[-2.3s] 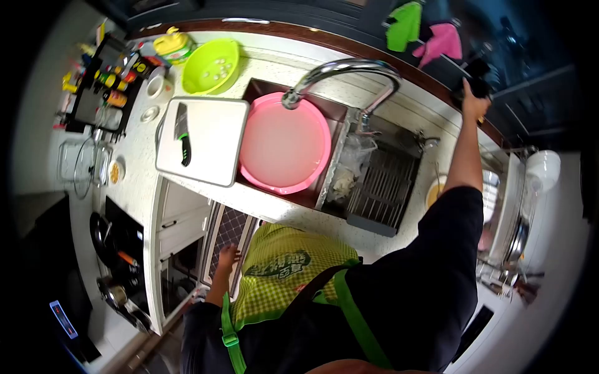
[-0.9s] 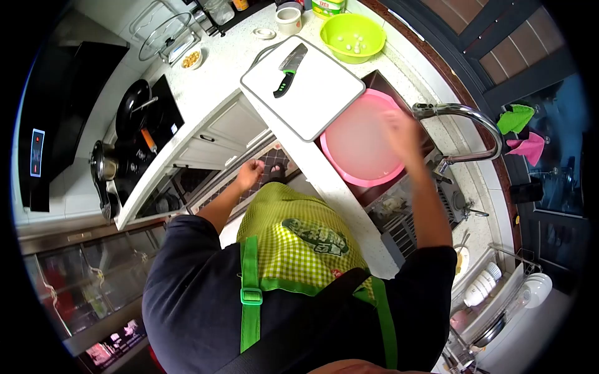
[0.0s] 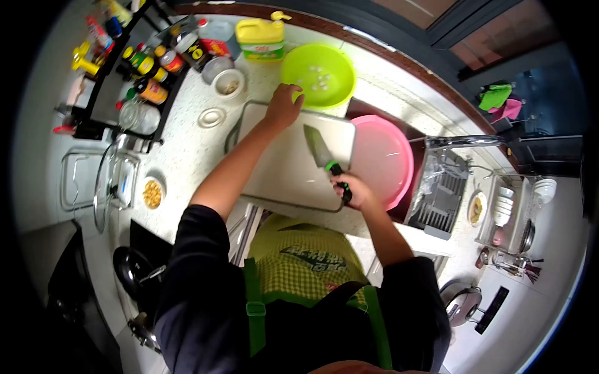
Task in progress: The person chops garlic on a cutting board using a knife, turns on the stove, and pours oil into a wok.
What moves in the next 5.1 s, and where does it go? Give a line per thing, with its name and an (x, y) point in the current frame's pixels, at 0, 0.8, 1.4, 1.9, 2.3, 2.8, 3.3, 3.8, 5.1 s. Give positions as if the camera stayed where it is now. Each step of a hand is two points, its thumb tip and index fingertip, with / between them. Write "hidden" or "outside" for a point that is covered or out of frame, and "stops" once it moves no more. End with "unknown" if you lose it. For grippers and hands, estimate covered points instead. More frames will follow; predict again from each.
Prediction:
kitchen knife with green and black handle: (328, 162) (376, 161) (382, 168) (333, 168) (332, 176) (369, 166) (369, 155) (367, 165) (337, 182)
peeled garlic cloves: (319, 78) (314, 74) (314, 97) (287, 151) (292, 153) (292, 153) (292, 153) (292, 153) (301, 150)
left hand: (302, 95)/(299, 88) (323, 86)/(322, 76) (320, 101)/(315, 97) (295, 156)/(295, 145) (296, 126)/(296, 114) (318, 74)/(313, 64) (315, 100)/(311, 96) (323, 97)/(316, 94) (305, 158)/(306, 148)
right hand: (335, 179)/(332, 176) (372, 193)/(368, 187) (378, 189)/(374, 187) (335, 182)/(341, 173) (331, 181)/(335, 183) (354, 183)/(355, 183) (353, 177)/(355, 180) (353, 183)/(352, 184) (334, 186)/(341, 183)

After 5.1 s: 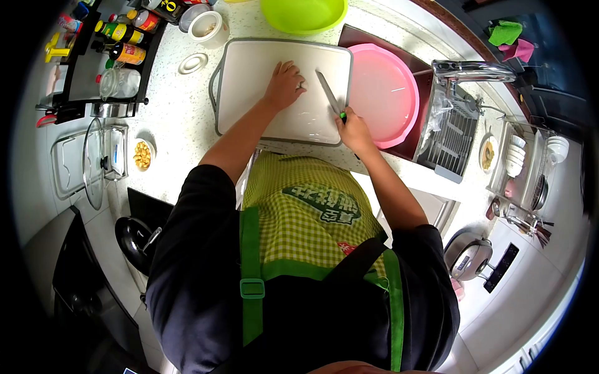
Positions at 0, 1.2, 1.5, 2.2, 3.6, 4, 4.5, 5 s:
kitchen knife with green and black handle: (335, 105) (333, 104) (328, 98) (335, 105) (335, 101) (333, 101) (328, 94) (332, 101)
peeled garlic cloves: (298, 82) (305, 78) (306, 79) stops

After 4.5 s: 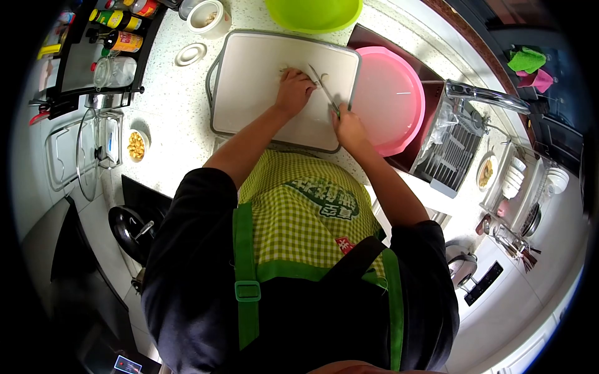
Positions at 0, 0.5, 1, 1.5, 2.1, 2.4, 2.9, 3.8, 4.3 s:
kitchen knife with green and black handle: (328, 97) (332, 107) (330, 106) (327, 101) (343, 124) (339, 118) (335, 108) (331, 107) (328, 104)
peeled garlic cloves: (311, 81) (310, 82) (310, 82) (310, 82) (316, 73) (307, 67) (308, 82) stops
left hand: (312, 88)/(313, 88) (311, 89)/(312, 89) (311, 88)/(312, 86) (311, 88)/(311, 87) (322, 78)/(320, 75) (312, 65)/(310, 64) (309, 88)/(310, 85) stops
right hand: (333, 114)/(340, 112) (337, 123)/(345, 121) (333, 120)/(340, 118) (331, 118)/(339, 115) (346, 135)/(353, 132) (340, 131)/(346, 129) (338, 123)/(346, 121) (335, 122)/(343, 119) (332, 118)/(339, 114)

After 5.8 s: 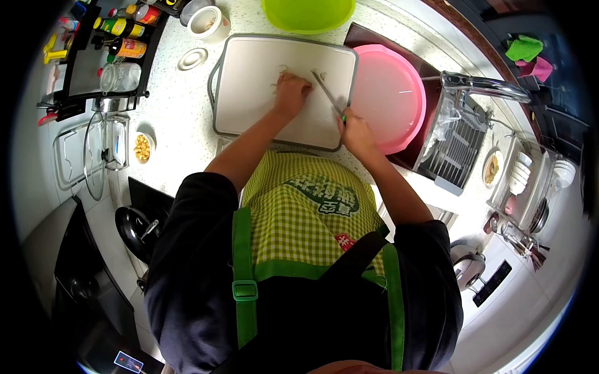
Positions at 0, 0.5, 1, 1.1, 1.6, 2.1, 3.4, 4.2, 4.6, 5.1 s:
kitchen knife with green and black handle: (334, 104) (331, 108) (323, 99) (324, 99) (334, 109) (331, 104) (325, 101) (341, 104) (342, 117) (334, 105)
left hand: (309, 89)/(308, 86) (306, 88)/(307, 87) (306, 87)/(307, 88) (306, 89)/(309, 88) (309, 90)/(311, 90) (307, 93)/(310, 91) (307, 93)/(310, 91) (319, 84)/(318, 78) (317, 76)/(314, 72) (309, 95)/(309, 93)
right hand: (340, 118)/(347, 116) (335, 122)/(343, 120) (326, 112)/(333, 112) (328, 113)/(335, 111) (339, 123)/(346, 119) (336, 119)/(342, 117) (331, 116)/(338, 113) (345, 122)/(352, 119) (346, 134)/(352, 132) (337, 119)/(344, 117)

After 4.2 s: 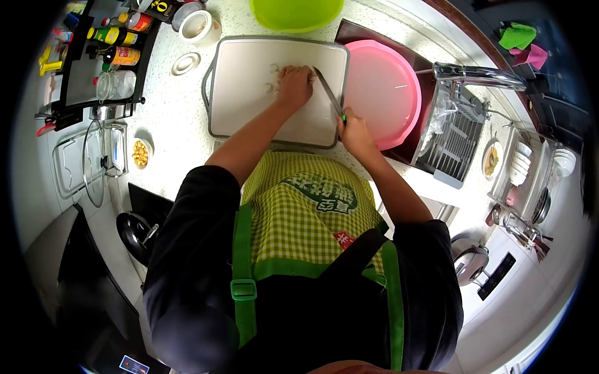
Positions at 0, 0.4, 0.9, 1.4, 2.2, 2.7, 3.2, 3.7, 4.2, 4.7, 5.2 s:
kitchen knife with green and black handle: (334, 101) (336, 114) (327, 102) (327, 103) (322, 101) (318, 96) (318, 100) (319, 108) (329, 99) (324, 104) (326, 106)
peeled garlic cloves: (308, 76) (307, 75) (301, 83) (302, 81) (301, 80) (300, 79) (300, 80) (300, 80) (287, 74) (301, 80) (294, 84)
left hand: (311, 82)/(310, 76) (309, 75)/(305, 71) (301, 93)/(302, 91) (301, 85)/(301, 84) (298, 86)/(301, 84) (298, 86)/(299, 84) (297, 87)/(300, 85) (275, 71)/(274, 65) (288, 72)/(286, 66) (300, 85)/(298, 84) (292, 89)/(293, 88)
right hand: (339, 118)/(345, 115) (340, 130)/(346, 128) (331, 116)/(337, 114) (333, 118)/(339, 116) (328, 117)/(335, 111) (323, 111)/(329, 108) (324, 114)/(331, 112) (326, 121)/(332, 118) (334, 115)/(342, 113) (330, 119)/(337, 117) (331, 122)/(338, 120)

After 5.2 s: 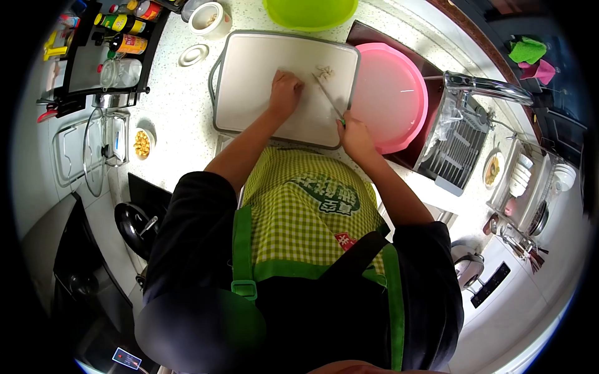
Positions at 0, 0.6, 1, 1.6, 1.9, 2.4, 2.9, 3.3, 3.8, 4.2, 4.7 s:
kitchen knife with green and black handle: (334, 107) (342, 125) (332, 105) (327, 104) (325, 102) (330, 101) (332, 110) (332, 111) (329, 108) stops
right hand: (338, 123)/(344, 121) (345, 138)/(351, 135) (336, 121)/(343, 120) (332, 119)/(340, 118) (330, 116)/(338, 115) (334, 117)/(341, 116) (338, 127)/(344, 125) (338, 126)/(344, 124) (335, 123)/(342, 120) (334, 124)/(341, 122) (330, 121)/(336, 118)

